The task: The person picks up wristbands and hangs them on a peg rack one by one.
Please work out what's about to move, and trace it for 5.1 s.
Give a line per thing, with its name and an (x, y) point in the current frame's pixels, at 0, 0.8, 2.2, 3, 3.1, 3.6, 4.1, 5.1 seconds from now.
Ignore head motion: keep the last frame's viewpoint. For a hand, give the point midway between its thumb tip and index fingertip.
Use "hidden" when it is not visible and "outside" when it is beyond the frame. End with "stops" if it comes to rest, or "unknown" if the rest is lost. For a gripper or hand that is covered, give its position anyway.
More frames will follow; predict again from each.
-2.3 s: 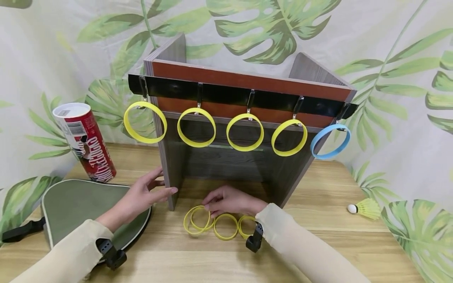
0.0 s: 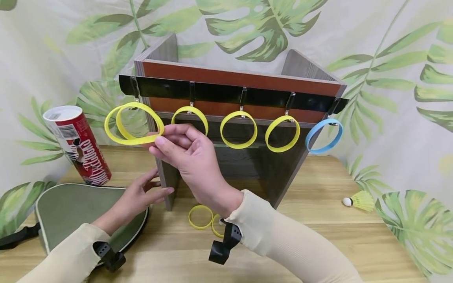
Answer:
yellow wristband: (200, 217) (200, 217) (200, 217) (200, 217) (200, 217) (201, 216) (194, 215) (172, 215)
right hand: (153, 138) (149, 146) (194, 187) (198, 208) (198, 208) (198, 205) (195, 203) (178, 196)

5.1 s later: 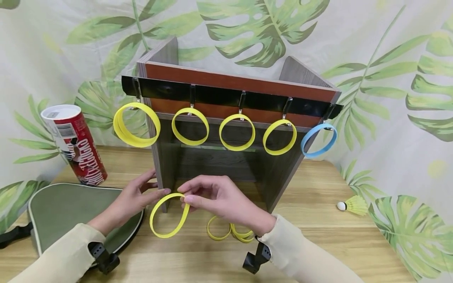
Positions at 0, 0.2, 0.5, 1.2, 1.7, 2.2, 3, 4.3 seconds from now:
yellow wristband: (169, 215) (167, 210) (171, 191) (185, 135) (191, 125) (192, 129) stops
right hand: (176, 196) (175, 193) (182, 178) (197, 146) (199, 140) (196, 145) (193, 154) (212, 212)

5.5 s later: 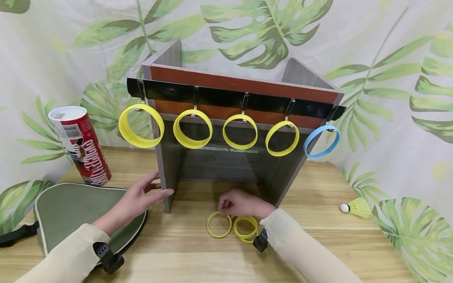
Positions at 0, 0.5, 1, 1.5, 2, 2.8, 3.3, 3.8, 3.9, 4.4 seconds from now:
yellow wristband: (219, 224) (212, 223) (205, 214) (197, 197) (209, 166) (243, 132) (242, 132) stops
right hand: (213, 212) (208, 210) (203, 203) (202, 190) (218, 167) (245, 143) (243, 144) (234, 150) (233, 153) (232, 179)

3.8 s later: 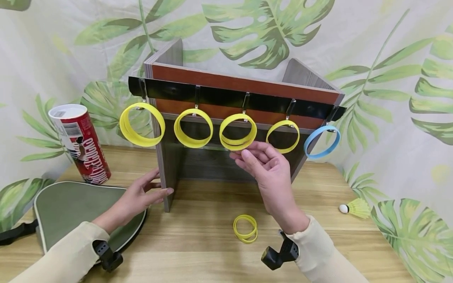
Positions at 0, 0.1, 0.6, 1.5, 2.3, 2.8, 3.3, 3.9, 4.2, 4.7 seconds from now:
yellow wristband: (245, 226) (245, 226) (245, 226) (245, 226) (242, 221) (240, 218) (252, 190) (286, 141) (284, 135) (280, 137)
right hand: (235, 150) (233, 153) (232, 178) (242, 218) (239, 210) (240, 207) (258, 185) (291, 146) (289, 142) (279, 149)

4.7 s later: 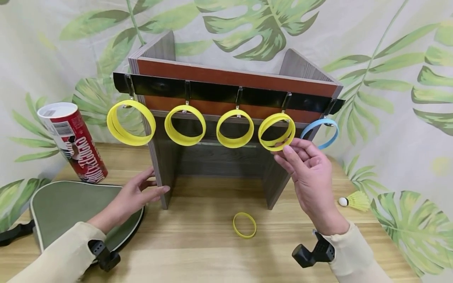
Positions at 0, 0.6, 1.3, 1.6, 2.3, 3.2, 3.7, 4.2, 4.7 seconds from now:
yellow wristband: (244, 225) (244, 225) (244, 225) (245, 225) (247, 230) (252, 220) (270, 205) (303, 167) (327, 133)
right hand: (276, 145) (264, 166) (242, 216) (244, 222) (245, 222) (252, 210) (273, 196) (308, 164) (331, 140)

